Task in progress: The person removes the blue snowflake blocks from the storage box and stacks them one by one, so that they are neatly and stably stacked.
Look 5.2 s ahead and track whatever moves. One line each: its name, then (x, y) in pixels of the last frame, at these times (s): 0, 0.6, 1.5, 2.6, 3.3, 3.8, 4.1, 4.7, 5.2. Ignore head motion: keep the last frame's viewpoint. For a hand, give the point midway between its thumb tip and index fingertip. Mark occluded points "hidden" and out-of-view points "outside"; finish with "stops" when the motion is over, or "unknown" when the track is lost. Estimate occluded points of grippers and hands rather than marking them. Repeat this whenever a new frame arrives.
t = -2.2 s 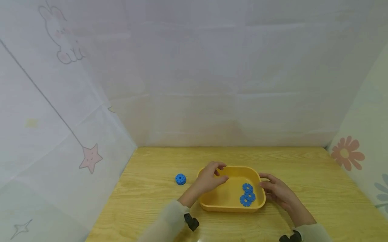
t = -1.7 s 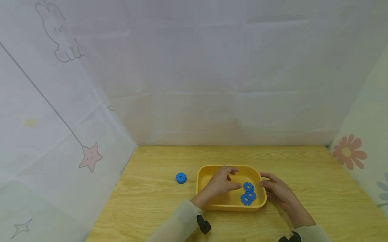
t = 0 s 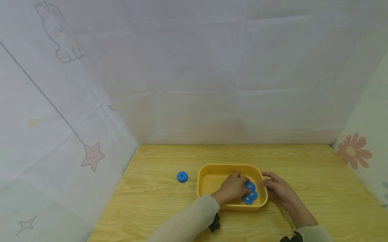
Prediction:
blue snowflake block: (250, 186) (250, 186) (251, 188) (238, 179) (223, 173) (213, 170) (207, 171) (197, 171) (189, 171)
left hand: (245, 187) (246, 186) (245, 192) (234, 183) (218, 174) (208, 172) (202, 172) (193, 172) (185, 172)

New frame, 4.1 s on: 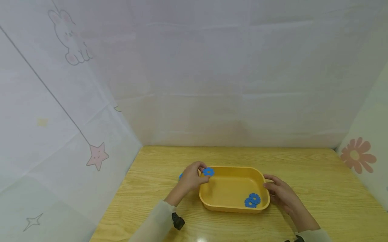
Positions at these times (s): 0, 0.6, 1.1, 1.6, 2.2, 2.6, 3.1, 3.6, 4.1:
blue snowflake block: (209, 172) (199, 172) (191, 172) (187, 174) (183, 176) stops
left hand: (204, 173) (194, 173) (187, 173) (181, 175) stops

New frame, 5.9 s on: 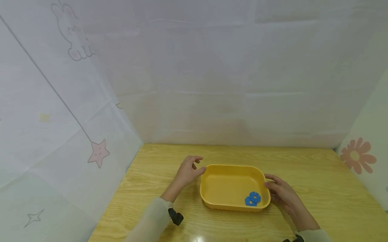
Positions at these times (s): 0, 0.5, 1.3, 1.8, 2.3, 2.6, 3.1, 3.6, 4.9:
blue snowflake block: (255, 197) (255, 197) (255, 197) (255, 197) (255, 197) (255, 197) (255, 197) (255, 197) (242, 183)
left hand: (200, 163) (211, 165) (230, 174) (237, 180) (245, 188) (248, 193) (251, 197) (253, 199) (240, 185)

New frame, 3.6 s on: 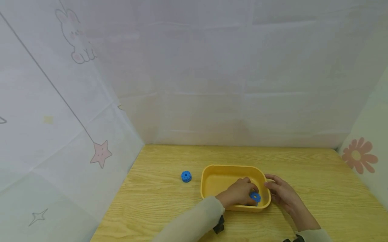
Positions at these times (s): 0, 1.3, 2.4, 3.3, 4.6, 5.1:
blue snowflake block: (255, 197) (242, 183) (210, 169) (190, 169) (185, 172) (184, 172)
left hand: (254, 199) (241, 185) (208, 171) (189, 170) (183, 172) (182, 173)

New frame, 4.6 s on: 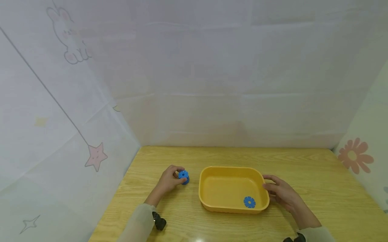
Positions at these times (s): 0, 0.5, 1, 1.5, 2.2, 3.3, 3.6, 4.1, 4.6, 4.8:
left hand: (181, 174) (180, 175) (180, 175) (181, 176) (180, 172) (214, 170) (221, 175) (235, 183) (244, 192) (244, 194)

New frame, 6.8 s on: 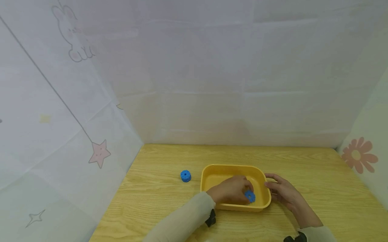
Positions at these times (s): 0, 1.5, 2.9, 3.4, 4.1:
blue snowflake block: (249, 196) (216, 172) (186, 171) stops
left hand: (247, 199) (213, 173) (183, 172) stops

